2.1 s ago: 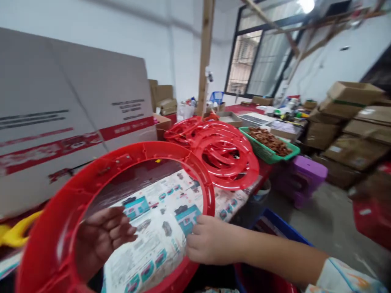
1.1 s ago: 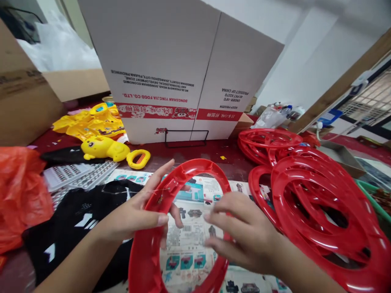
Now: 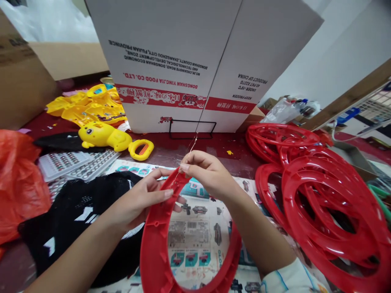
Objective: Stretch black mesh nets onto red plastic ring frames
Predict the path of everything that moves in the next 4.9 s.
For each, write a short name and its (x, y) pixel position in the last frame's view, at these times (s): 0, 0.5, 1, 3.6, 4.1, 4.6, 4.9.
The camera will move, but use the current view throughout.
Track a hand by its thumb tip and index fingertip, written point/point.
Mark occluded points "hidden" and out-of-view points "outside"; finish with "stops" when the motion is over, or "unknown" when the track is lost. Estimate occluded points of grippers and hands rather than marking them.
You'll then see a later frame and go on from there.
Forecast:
red plastic ring frame: (189, 236) (189, 230) (184, 224) hidden hidden (163, 198) (147, 201)
thin copper wire: (193, 146) (193, 150) (197, 153) hidden hidden hidden (263, 183)
left hand: (176, 191)/(175, 174) (177, 189)/(176, 167) (159, 166)/(167, 185) unknown
right hand: (179, 166)/(183, 170) (183, 175)/(190, 171) (179, 188)/(184, 186) unknown

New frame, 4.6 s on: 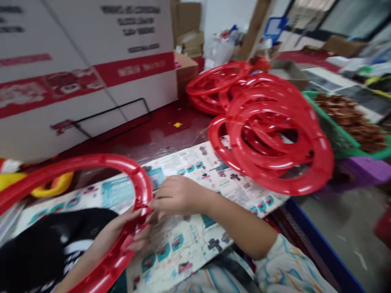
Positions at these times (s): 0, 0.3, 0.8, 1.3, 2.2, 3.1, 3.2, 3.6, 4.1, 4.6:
red plastic ring frame: (73, 221) (34, 245) (52, 225) (53, 243) (61, 247) (53, 257) (54, 256) (57, 254) (60, 251) (61, 253)
thin copper wire: hidden (202, 135) (186, 135) (170, 135) (167, 123) (167, 120) (165, 121) (147, 208) (149, 213) (147, 211)
right hand: (153, 213)/(150, 205) (143, 224)/(150, 223) (141, 231)/(145, 228) (150, 220)/(150, 224) (150, 206)/(151, 212) (147, 208)/(150, 205) (147, 207)/(157, 201) (150, 206)/(155, 210) (148, 212)/(157, 213) (152, 204)/(156, 209)

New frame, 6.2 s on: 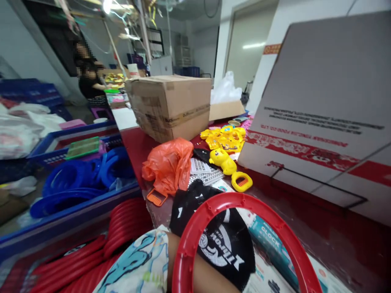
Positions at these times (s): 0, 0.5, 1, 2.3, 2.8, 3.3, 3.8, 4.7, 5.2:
red plastic ring frame: hidden hidden (197, 277) (227, 286) (231, 291) outside outside outside outside

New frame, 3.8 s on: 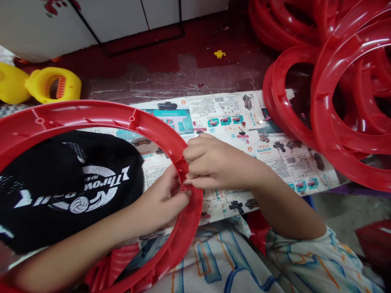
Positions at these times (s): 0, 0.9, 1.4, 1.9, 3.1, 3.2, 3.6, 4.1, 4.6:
red plastic ring frame: (99, 199) (94, 200) (94, 200) (95, 199) (83, 201) (84, 203) (87, 203) stops
left hand: (191, 190)/(196, 172) (192, 174)/(187, 161) (195, 197)/(193, 172) (192, 175)/(192, 162) (190, 194)/(192, 170) (192, 197)/(196, 173) (192, 173)/(193, 163) (193, 196)/(197, 176) (200, 187)/(202, 169)
right hand: (181, 178)/(198, 178) (183, 158)/(190, 156) (183, 165)/(189, 167) (183, 164)/(191, 160) (184, 168)/(190, 162) (182, 168)/(188, 165) (184, 161)/(192, 163) (190, 162)/(185, 168) (190, 159)/(187, 166)

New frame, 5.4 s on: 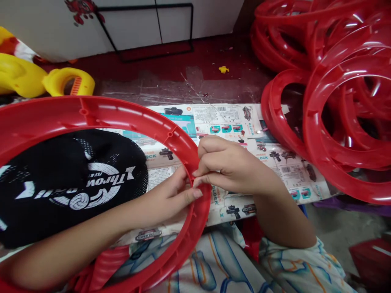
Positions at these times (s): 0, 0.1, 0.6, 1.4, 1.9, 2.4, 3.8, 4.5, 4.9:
red plastic ring frame: (104, 195) (103, 194) (107, 194) (128, 189) (121, 183) (123, 180) (121, 186) (116, 186) (118, 184)
thin copper wire: (195, 91) (193, 91) (176, 94) (183, 169) (184, 182) (186, 181) (188, 177) (182, 181) (191, 171)
left hand: (203, 187)/(201, 179) (203, 187)/(201, 180) (204, 185)/(208, 173) (196, 181)/(198, 173) (196, 187)/(196, 175) (193, 198)/(201, 174) (204, 201)/(203, 177) (194, 191)/(194, 173) (194, 186)/(195, 178)
right hand: (196, 171)/(203, 181) (194, 169)/(203, 180) (186, 170)/(197, 173) (182, 168)/(194, 171) (186, 175)/(197, 177) (187, 166)/(190, 172) (189, 168)/(195, 174) (183, 174)/(193, 173) (186, 170)/(195, 170)

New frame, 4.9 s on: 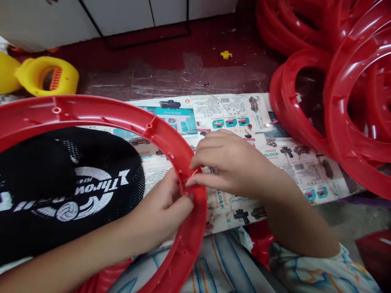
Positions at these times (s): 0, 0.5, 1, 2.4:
red plastic ring frame: (102, 195) (100, 202) (94, 197) (83, 203)
thin copper wire: (192, 174) (187, 172) (188, 173) (181, 168)
left hand: (196, 191)/(197, 181) (208, 201)/(210, 187) (195, 185)/(194, 172) (189, 180)/(188, 164)
right hand: (187, 174)/(197, 172) (191, 158)/(193, 165) (192, 164)/(200, 161) (188, 162)/(189, 163)

